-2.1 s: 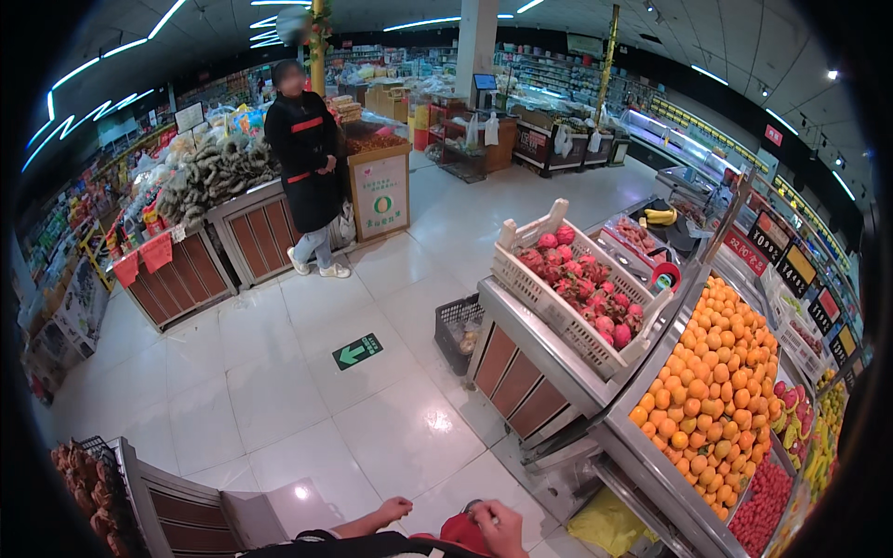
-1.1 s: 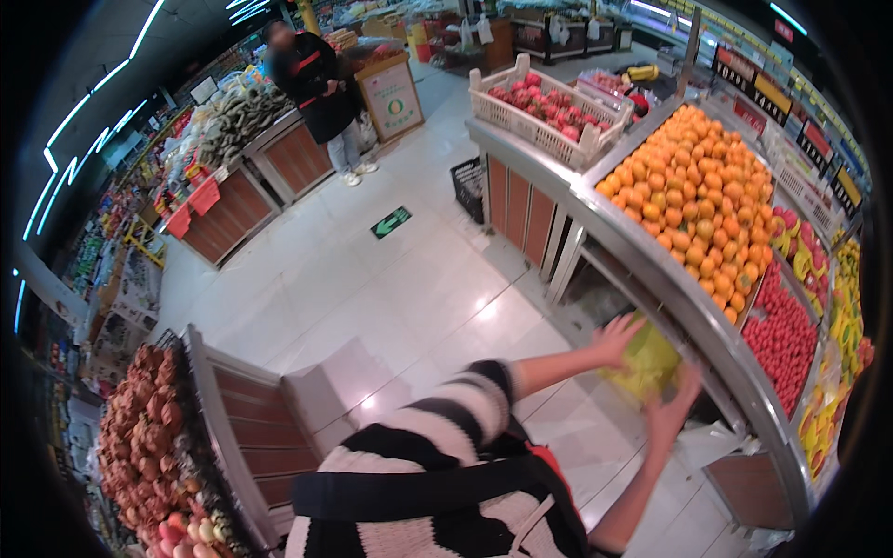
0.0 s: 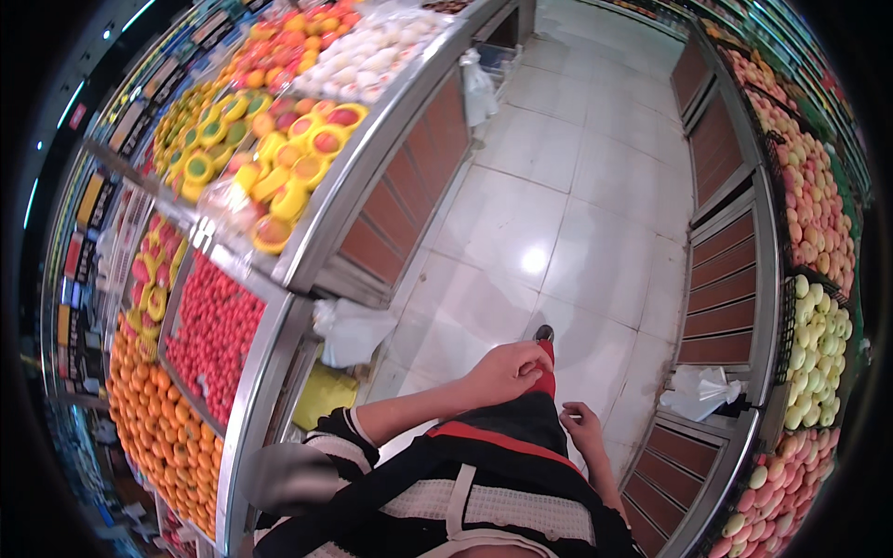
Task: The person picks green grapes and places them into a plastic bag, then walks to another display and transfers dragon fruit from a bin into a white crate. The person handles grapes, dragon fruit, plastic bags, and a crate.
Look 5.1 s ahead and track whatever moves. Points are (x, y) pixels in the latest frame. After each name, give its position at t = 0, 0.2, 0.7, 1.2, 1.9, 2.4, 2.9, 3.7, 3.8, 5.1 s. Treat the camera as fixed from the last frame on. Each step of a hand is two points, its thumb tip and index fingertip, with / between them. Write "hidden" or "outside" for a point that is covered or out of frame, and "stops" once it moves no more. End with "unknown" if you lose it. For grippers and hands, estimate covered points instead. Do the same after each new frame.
empty white plastic crate: hidden hidden hidden (487, 76) (487, 76) (487, 76) (468, 89) (553, 47) (554, 46) (549, 63)
left hand: (536, 375)/(544, 367) (580, 301)/(584, 294) (555, 158)/(554, 156) (595, 32)/(595, 30) (490, 5)/outside (481, 9)/(485, 5) (469, 5)/(475, 6) (496, 8)/(497, 7) (497, 9)/(497, 7) (619, 170)/(616, 178)
right hand: (561, 416)/(564, 406) (590, 328)/(592, 319) (578, 144)/(575, 141) (614, 95)/(615, 100) (553, 48)/(553, 52) (511, 89)/(512, 94) (488, 104)/(490, 110) (561, 52)/(566, 56) (564, 51)/(569, 55) (555, 47)/(554, 47)

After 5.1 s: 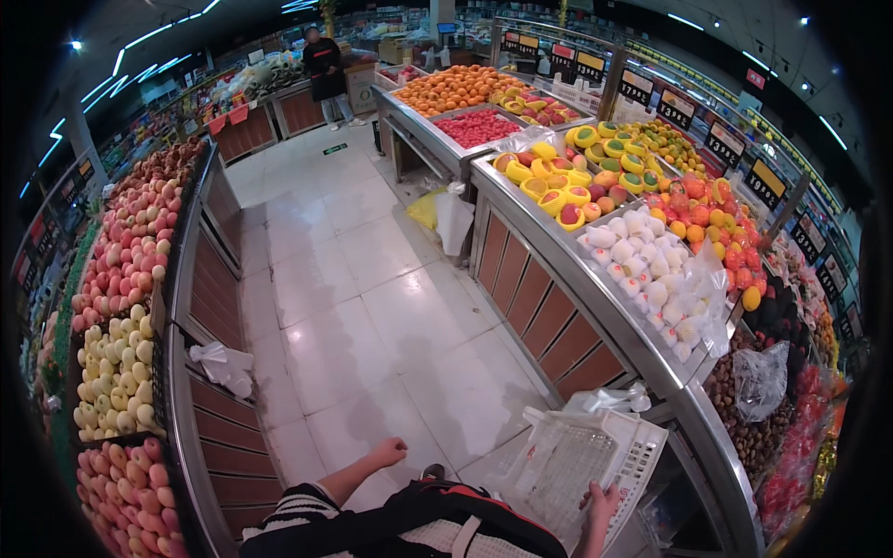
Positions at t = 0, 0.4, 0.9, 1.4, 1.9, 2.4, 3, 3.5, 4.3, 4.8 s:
empty white plastic crate: (579, 467) (552, 449) (563, 457) (563, 444) (486, 328) (384, 220) (351, 158) (376, 145) (362, 128) (353, 126)
left hand: (407, 455)/(405, 451) (390, 450)/(385, 433) (471, 279)/(450, 233) (415, 437)/(418, 431) (436, 391)/(437, 387) (356, 338)/(356, 341) (340, 250)/(342, 255) (356, 165)/(364, 176) (352, 148)/(356, 150) (343, 137)/(342, 135)
right hand: (595, 482)/(598, 485) (574, 471)/(578, 473) (579, 471)/(584, 473) (567, 447)/(574, 448) (507, 341)/(514, 335) (403, 228)/(413, 229) (350, 171)/(362, 178) (360, 158)/(371, 161) (341, 136)/(350, 136) (402, 139)/(409, 138)

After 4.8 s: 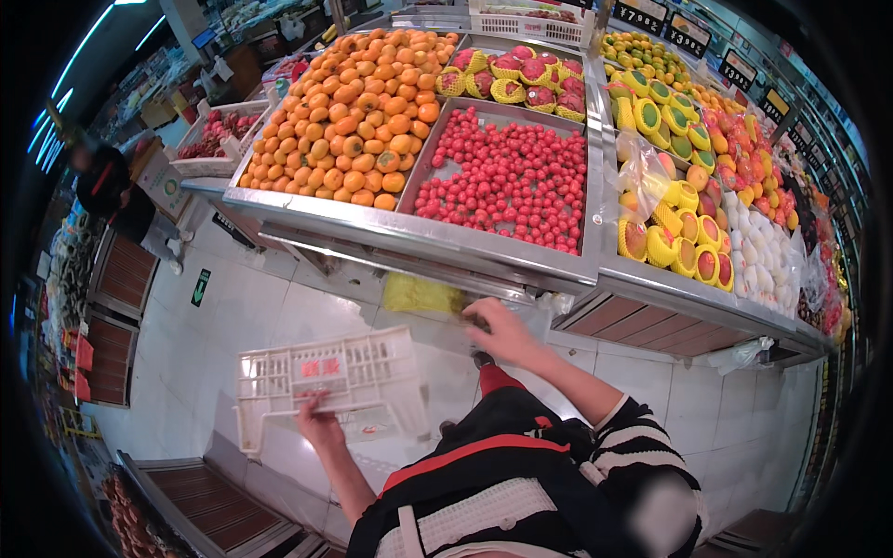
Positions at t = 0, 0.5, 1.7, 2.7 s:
empty white plastic crate: (332, 388) (316, 395) (353, 380) (390, 367)
left hand: (313, 400)/(302, 392) (313, 399)/(312, 406) (397, 377)/(391, 387) (400, 386)/(393, 398)
right hand: (470, 331)/(471, 314) (529, 193)/(530, 179) (472, 258)/(469, 234) (454, 260)/(455, 243)

